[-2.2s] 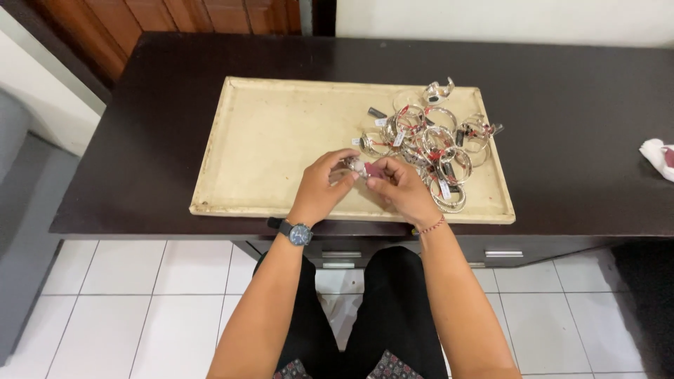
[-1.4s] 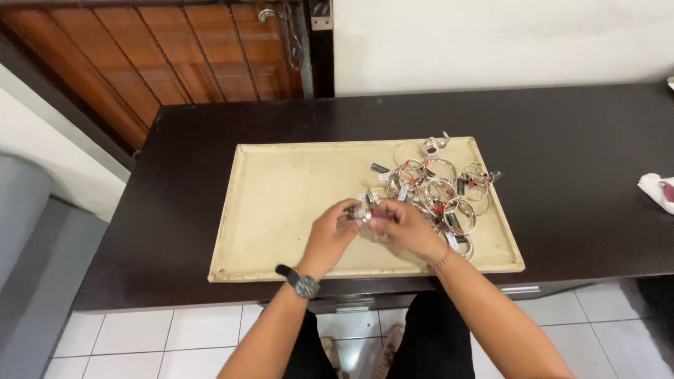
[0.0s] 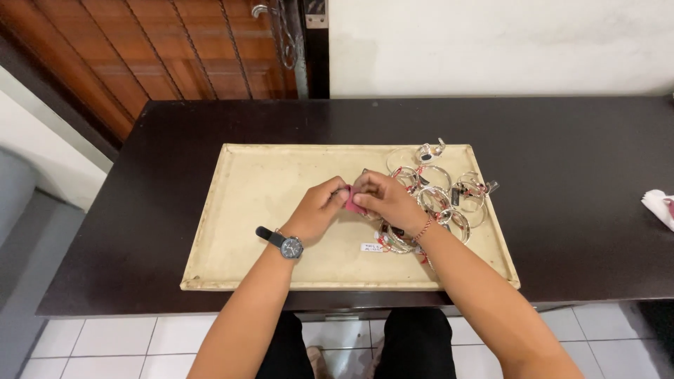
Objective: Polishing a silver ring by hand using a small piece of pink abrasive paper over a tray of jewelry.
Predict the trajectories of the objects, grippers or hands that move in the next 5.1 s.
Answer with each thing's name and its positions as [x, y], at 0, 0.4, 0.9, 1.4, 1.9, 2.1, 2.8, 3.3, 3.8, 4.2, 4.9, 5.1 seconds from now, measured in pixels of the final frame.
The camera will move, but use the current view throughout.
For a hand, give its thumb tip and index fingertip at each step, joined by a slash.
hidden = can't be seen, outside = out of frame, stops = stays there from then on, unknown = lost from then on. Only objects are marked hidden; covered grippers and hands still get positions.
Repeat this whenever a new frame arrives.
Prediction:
silver ring: [345, 194] [348, 197] [349, 201] [348, 197] [343, 201] [337, 202] [347, 193] [349, 184] stops
small pink abrasive paper: [354, 202] [354, 212] [353, 215] [351, 209] [346, 213] [347, 206] [359, 192] [362, 188] [363, 192] [364, 192] [368, 189] [368, 187]
left hand: [346, 188]/[347, 201] [341, 185]/[345, 212] [344, 186]/[340, 216] [344, 183]/[340, 212] [338, 184]/[340, 209] [327, 180]/[335, 208] [338, 179]/[347, 195] [336, 177]/[348, 177] [340, 179]/[347, 173] [342, 181]/[348, 175] [344, 182]/[346, 165] [353, 188]/[348, 164]
right hand: [355, 201]/[355, 192] [348, 207]/[356, 212] [345, 213]/[350, 205] [345, 204]/[351, 205] [344, 210]/[350, 211] [345, 208]/[350, 211] [358, 194]/[361, 201] [362, 188]/[366, 194] [364, 192]/[362, 191] [361, 194]/[359, 185] [363, 192]/[367, 190] [364, 191]/[368, 192]

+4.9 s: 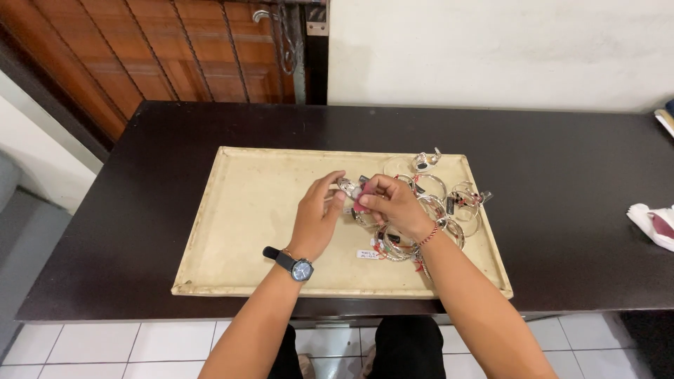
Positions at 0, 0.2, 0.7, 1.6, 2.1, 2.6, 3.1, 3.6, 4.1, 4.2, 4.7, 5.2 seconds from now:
silver ring: [350, 188] [348, 188] [345, 188] [343, 190] [343, 194] [348, 196] [352, 201] [347, 198] [345, 205] [341, 208] stops
small pink abrasive paper: [364, 196] [364, 194] [360, 198] [364, 197] [360, 199] [368, 204] [369, 199] [367, 206] [364, 210] [362, 214] [358, 219] [365, 220]
left hand: [341, 188]/[343, 171] [350, 194]/[345, 170] [349, 192]/[344, 172] [343, 193]/[346, 177] [355, 195]/[346, 186] [359, 200]/[352, 187] [359, 204]/[355, 195] [352, 197]/[351, 191] [335, 194]/[340, 209] [333, 191]/[336, 213] [338, 198]/[337, 221] [339, 197]/[335, 220]
right hand: [359, 199]/[363, 197] [360, 197]/[365, 198] [357, 202]/[361, 202] [357, 201]/[359, 201] [352, 211]/[349, 190] [354, 206]/[356, 201] [362, 190]/[365, 196] [354, 202]/[357, 204] [350, 207]/[353, 210] [346, 219]/[347, 213] [346, 227]/[352, 219] [349, 212]/[347, 212]

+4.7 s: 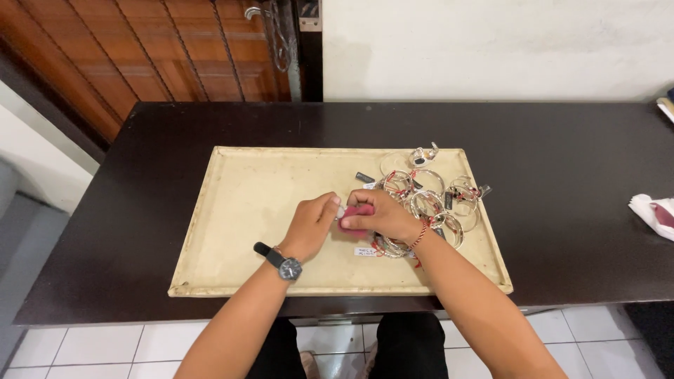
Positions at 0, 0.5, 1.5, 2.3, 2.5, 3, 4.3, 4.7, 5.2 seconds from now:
silver ring: [340, 212] [342, 209] [339, 209] [336, 203] [337, 201] [340, 198] stops
small pink abrasive paper: [356, 217] [362, 218] [360, 206] [350, 208] [349, 209] [354, 207] [361, 203] [364, 194] [363, 198]
left hand: [334, 196]/[335, 219] [336, 195]/[332, 218] [342, 214]/[338, 215] [336, 196]/[343, 206] [333, 190]/[344, 197] [332, 190]/[342, 189] [341, 195]/[338, 172] [332, 189]/[333, 176] [338, 194]/[339, 179]
right hand: [344, 225]/[349, 217] [347, 209]/[344, 210] [358, 204]/[353, 192] [347, 211]/[350, 208] [347, 208]/[349, 210] [349, 205]/[349, 202] [350, 202]/[356, 204] [347, 200]/[350, 199] [345, 210]/[354, 203]

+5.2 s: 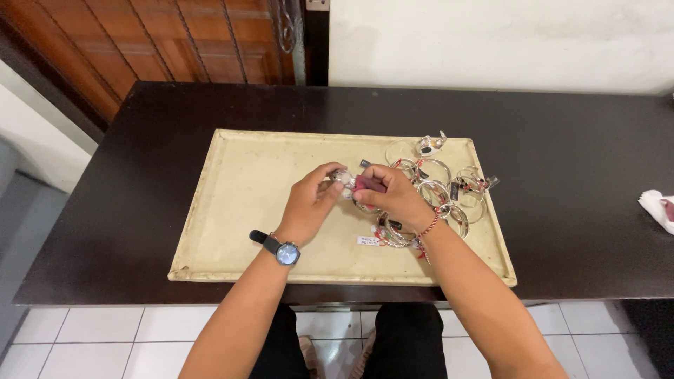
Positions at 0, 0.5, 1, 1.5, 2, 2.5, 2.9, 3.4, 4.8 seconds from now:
small pink abrasive paper: [368, 186] [366, 188] [364, 186] [362, 185] [360, 188] [354, 187] [361, 187] stops
right hand: [349, 198]/[358, 192] [350, 200]/[356, 194] [346, 198]/[355, 186] [351, 194]/[366, 179] [361, 180]/[362, 172] [358, 178]/[359, 184] [363, 181]/[365, 195] [357, 188]/[363, 198] [354, 195]/[361, 190]

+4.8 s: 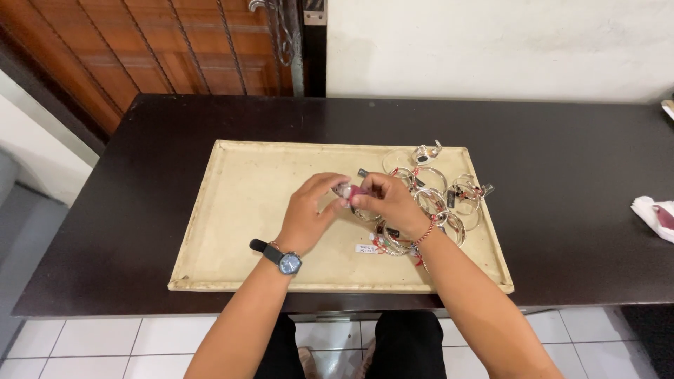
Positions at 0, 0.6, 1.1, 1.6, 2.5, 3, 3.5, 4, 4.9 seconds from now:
left hand: [346, 195]/[347, 176] [343, 192]/[344, 173] [336, 185]/[339, 169] [338, 190]/[340, 170] [345, 196]/[345, 180] [341, 190]/[346, 172] [347, 190]/[347, 171] [347, 189]/[341, 165] [348, 194]/[341, 160]
right hand: [352, 203]/[359, 198] [358, 194]/[361, 195] [354, 196]/[357, 195] [354, 198]/[353, 196] [350, 210]/[354, 199] [349, 208]/[356, 205] [348, 209]/[361, 211] [354, 196]/[352, 203] [357, 187]/[358, 198]

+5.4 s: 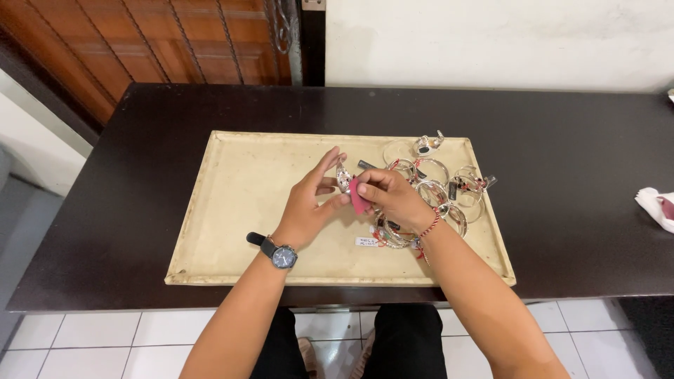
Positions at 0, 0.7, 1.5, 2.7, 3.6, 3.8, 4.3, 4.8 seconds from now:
left hand: [353, 195]/[336, 149] [356, 199]/[341, 155] [336, 181]/[342, 182] [338, 184]/[340, 180] [340, 188]/[342, 183] [335, 179]/[334, 176] [331, 177]/[330, 175] [338, 182]/[336, 178]
right hand: [355, 186]/[355, 191] [356, 188]/[353, 189] [356, 186]/[358, 186] [350, 197]/[354, 194] [353, 187]/[359, 193] [348, 195]/[350, 191] [349, 195]/[351, 189] [348, 202]/[351, 199]

